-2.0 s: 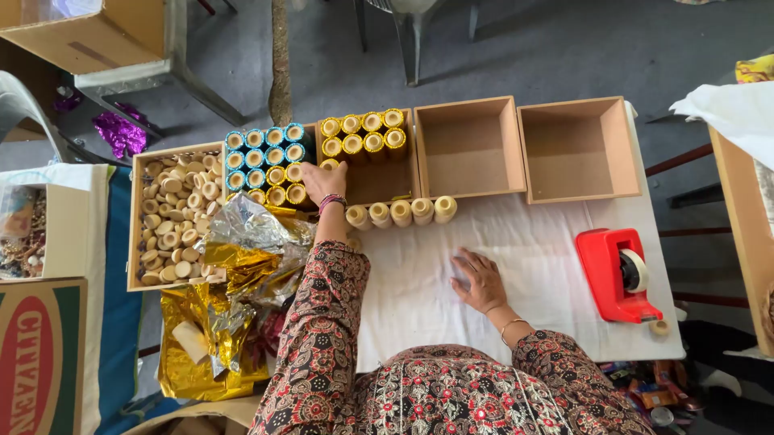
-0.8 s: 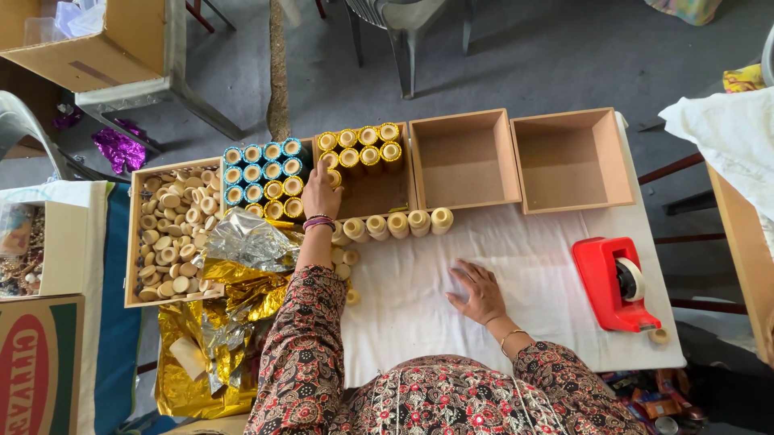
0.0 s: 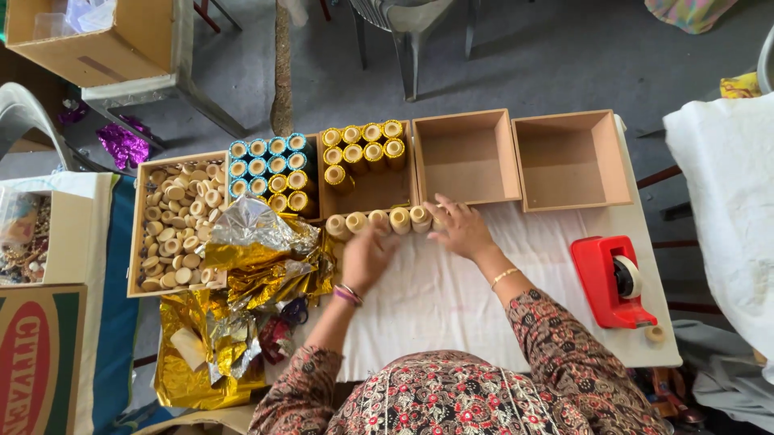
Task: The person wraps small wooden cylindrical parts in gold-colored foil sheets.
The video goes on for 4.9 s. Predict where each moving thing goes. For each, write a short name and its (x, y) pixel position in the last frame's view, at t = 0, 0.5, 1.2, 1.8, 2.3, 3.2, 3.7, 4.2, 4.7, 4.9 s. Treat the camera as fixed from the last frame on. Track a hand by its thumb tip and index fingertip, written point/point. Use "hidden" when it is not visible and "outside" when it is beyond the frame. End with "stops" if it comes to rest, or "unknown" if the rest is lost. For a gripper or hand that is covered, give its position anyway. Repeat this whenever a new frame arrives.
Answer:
wooden cylinder: (438, 219) (448, 260) (446, 260) (444, 259) (446, 260) (446, 267) (447, 265) (452, 263) (496, 275) (495, 274)
small round wooden cap: hidden hidden hidden hidden (468, 245) (475, 227) stops
gold foil sheet: hidden hidden hidden hidden hidden (248, 239) (212, 238) (233, 216) (403, 274) (420, 297)
left hand: (396, 243)/(384, 229) (347, 206)/(349, 178) (335, 191)/(338, 169) (342, 193)/(334, 153) (448, 285)/(435, 245) (262, 271)/(252, 271) (247, 252)/(244, 240) (232, 254)/(223, 252) (421, 303)/(425, 296) (454, 319)/(453, 312)
right hand: (431, 232)/(431, 200) (448, 262)/(450, 245) (443, 266)/(445, 248) (441, 268)/(440, 248) (465, 240)/(462, 233) (434, 285)/(432, 257) (438, 279)/(434, 257) (449, 273)/(446, 248) (499, 294)/(504, 267) (501, 296)/(505, 266)

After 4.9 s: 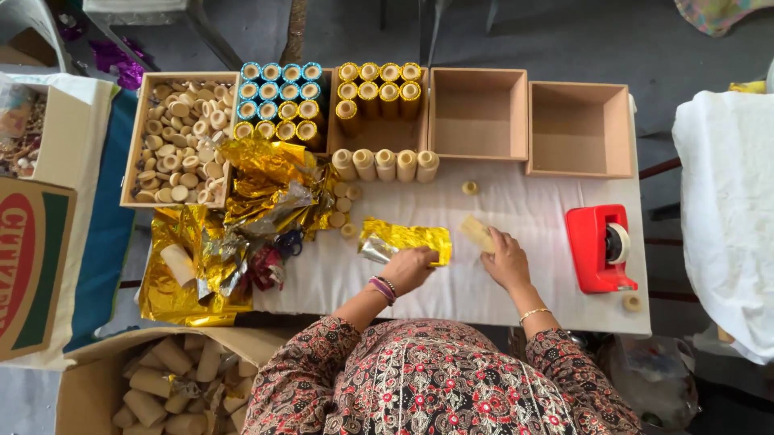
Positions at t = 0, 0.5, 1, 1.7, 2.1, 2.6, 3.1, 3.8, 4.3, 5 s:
wooden cylinder: (479, 234) (478, 226) (472, 228) (462, 224) (468, 224) (388, 208) (407, 242) (409, 246) (406, 246) (408, 234)
gold foil sheet: (405, 242) (415, 251) (398, 242) (401, 240) (405, 233) (425, 213) (418, 222) (416, 231) (419, 232) (414, 215)
left hand: (435, 267)/(434, 260) (405, 230)/(404, 216) (388, 212)/(390, 197) (392, 259)/(393, 219) (396, 253)/(399, 211) (412, 242)/(411, 210) (381, 238)/(388, 214) (390, 269)/(386, 222) (390, 268)/(391, 253) (389, 240)/(387, 236)
right hand: (482, 255)/(491, 227) (474, 231)/(484, 213) (411, 265)/(401, 252) (450, 236)/(449, 217) (460, 226)/(478, 200) (388, 216)/(392, 187) (409, 257)/(404, 228) (410, 259)/(411, 232) (412, 258)/(406, 231) (416, 263)/(410, 219)

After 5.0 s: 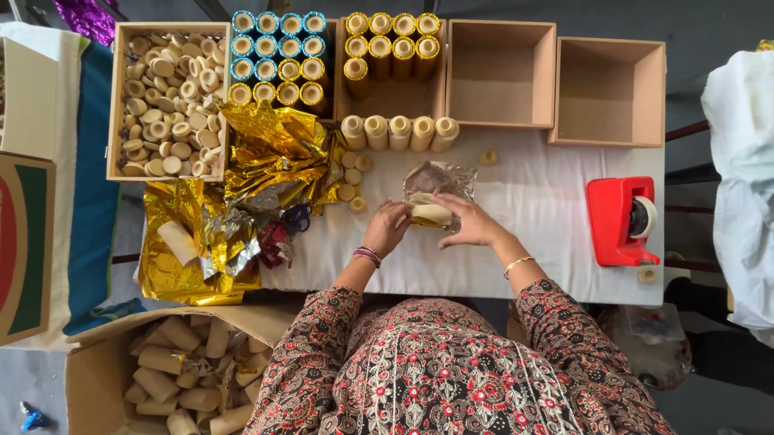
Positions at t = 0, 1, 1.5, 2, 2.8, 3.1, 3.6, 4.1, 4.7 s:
wooden cylinder: (431, 213) (436, 206) (431, 209) (427, 210) (438, 206) (438, 205) (437, 201) (433, 188) (421, 177)
gold foil sheet: (438, 192) (442, 192) (438, 196) (435, 194) (438, 194) (441, 190) (445, 188) (441, 177) (428, 174)
left hand: (410, 219)/(408, 216) (413, 209)/(411, 205) (411, 206)/(405, 202) (408, 205)/(401, 198) (406, 200)/(401, 195) (405, 198)/(401, 193) (420, 220)/(413, 193) (415, 205)/(407, 184) (409, 206)/(403, 178)
right hand: (439, 243)/(433, 197) (444, 231)/(449, 191) (435, 219)/(440, 200) (434, 220)/(421, 205) (457, 231)/(457, 217) (439, 218)/(432, 200) (433, 208)/(424, 187) (434, 198)/(426, 181) (430, 183)/(421, 159)

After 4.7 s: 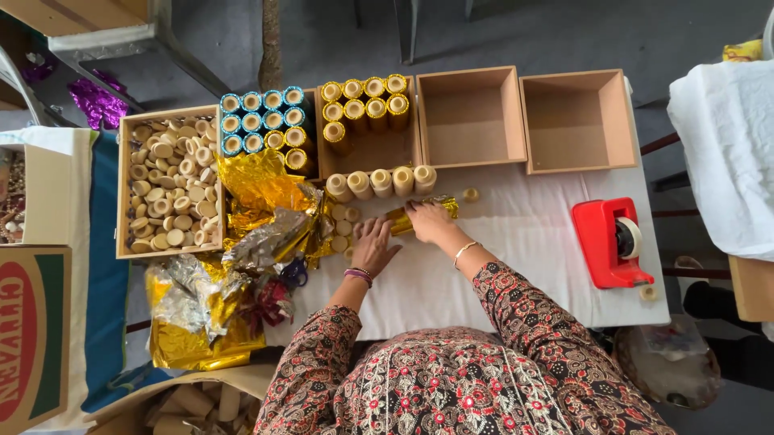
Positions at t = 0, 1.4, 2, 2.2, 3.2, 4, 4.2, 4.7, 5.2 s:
wooden cylinder: (409, 219) (411, 220) (429, 222) (424, 238) (442, 252) (450, 249) (461, 242) (489, 240) (456, 242)
small round wooden cap: (470, 193) (470, 193) (470, 193) (470, 193) (470, 193) (470, 193) (470, 193) (453, 212) (432, 234)
gold foil sheet: (415, 215) (414, 218) (431, 219) (425, 236) (441, 250) (450, 247) (460, 241) (488, 240) (456, 241)
left hand: (400, 248)/(391, 222) (406, 243)/(390, 231) (423, 255)/(423, 240) (416, 259)/(415, 216) (437, 248)/(442, 241) (455, 250)/(454, 238) (447, 232)/(452, 220) (460, 213)/(474, 200) (437, 241)/(430, 225)
right hand: (418, 223)/(408, 202) (445, 220)/(453, 198) (421, 248)/(425, 228) (424, 262)/(436, 235) (449, 273)/(450, 251) (458, 265)/(465, 240) (462, 260)/(475, 234) (484, 260)/(506, 233) (458, 253)/(464, 226)

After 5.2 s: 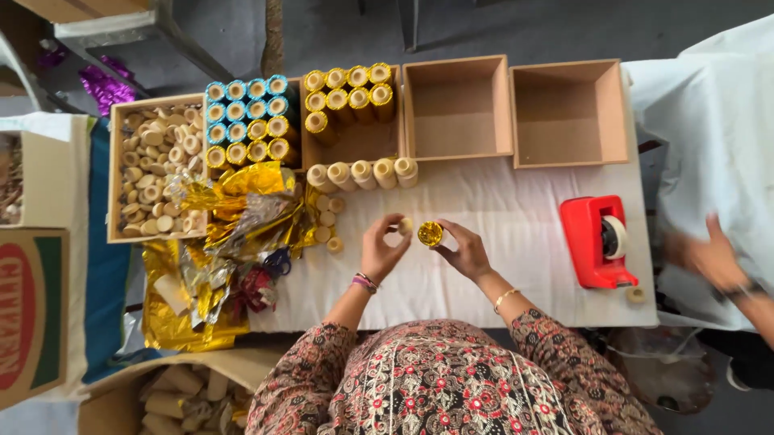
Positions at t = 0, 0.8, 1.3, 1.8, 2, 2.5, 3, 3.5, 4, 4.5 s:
wooden cylinder: (431, 234) (415, 240) (414, 239) (361, 146) (341, 124) stops
small round wooden cap: (405, 226) (409, 238) (407, 235) (357, 143) (337, 121) stops
gold foil sheet: (431, 233) (417, 241) (415, 240) (361, 148) (341, 125) stops
gold foil sheet: hidden hidden hidden hidden hidden hidden hidden hidden (269, 200) (276, 181)
left hand: (409, 234)/(402, 217) (409, 259)/(409, 234) (411, 260)/(398, 229) (367, 259)/(354, 235) (367, 266)/(356, 240) (362, 266)/(352, 244) (364, 268)/(354, 245) (286, 214)/(287, 194) (267, 228)/(263, 221) (262, 192)/(256, 185)
right hand: (432, 246)/(438, 218) (406, 251)/(409, 226) (407, 252)/(411, 226) (352, 162)/(365, 131) (332, 140)/(348, 111) (330, 142)/(345, 119) (341, 150)/(358, 131) (417, 189)/(415, 172) (445, 242)/(444, 229) (400, 252)/(398, 242)

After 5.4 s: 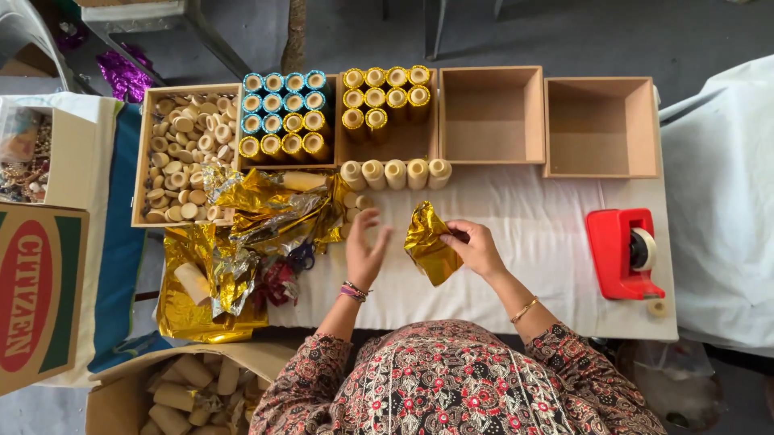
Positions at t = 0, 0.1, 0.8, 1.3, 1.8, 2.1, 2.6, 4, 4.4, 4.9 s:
gold foil sheet: (432, 243) (430, 243) (450, 238) (444, 237) (440, 252) (452, 235) (460, 241) (439, 226) (432, 234) (439, 229)
left hand: (390, 232)/(376, 213) (420, 240)/(397, 203) (436, 240)/(433, 233) (415, 237)/(418, 232) (424, 235)/(423, 214) (446, 259)/(430, 213) (433, 246)/(443, 224) (405, 207)/(405, 200) (389, 228)/(380, 218) (436, 263)/(422, 215)
right hand: (442, 237)/(438, 229) (443, 241)/(439, 234) (481, 226)/(483, 207) (472, 230)/(474, 216) (441, 261)/(435, 243) (448, 248)/(447, 237) (454, 249)/(452, 241) (464, 244)/(458, 234) (460, 258)/(455, 256) (436, 249)/(425, 234)

